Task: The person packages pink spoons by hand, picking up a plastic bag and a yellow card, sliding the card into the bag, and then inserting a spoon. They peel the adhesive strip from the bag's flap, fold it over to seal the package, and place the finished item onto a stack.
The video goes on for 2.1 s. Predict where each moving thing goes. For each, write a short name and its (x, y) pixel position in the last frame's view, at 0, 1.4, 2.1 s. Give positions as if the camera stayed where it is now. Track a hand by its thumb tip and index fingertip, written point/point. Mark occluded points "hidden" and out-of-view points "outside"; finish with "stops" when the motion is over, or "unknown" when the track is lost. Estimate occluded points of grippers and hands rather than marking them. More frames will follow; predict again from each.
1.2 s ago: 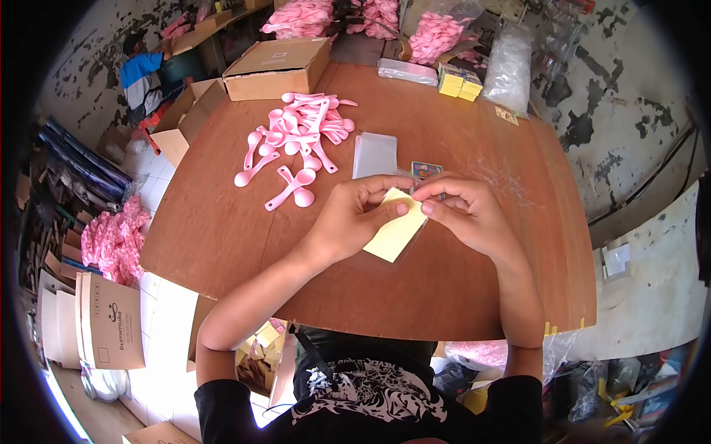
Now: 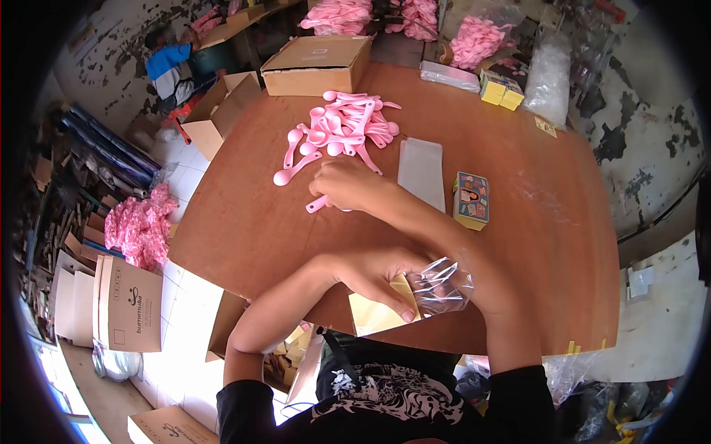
clear plastic bag: (417, 295) (428, 236) (431, 236)
yellow card: (383, 307) (419, 255) (421, 264)
pink plastic spoon: (325, 201) (454, 199) (450, 242)
left hand: (409, 322)/(441, 298) (427, 202)/(443, 201) (433, 221)/(440, 196)
right hand: (332, 193)/(330, 192) (452, 185)/(457, 157) (451, 203)/(457, 200)

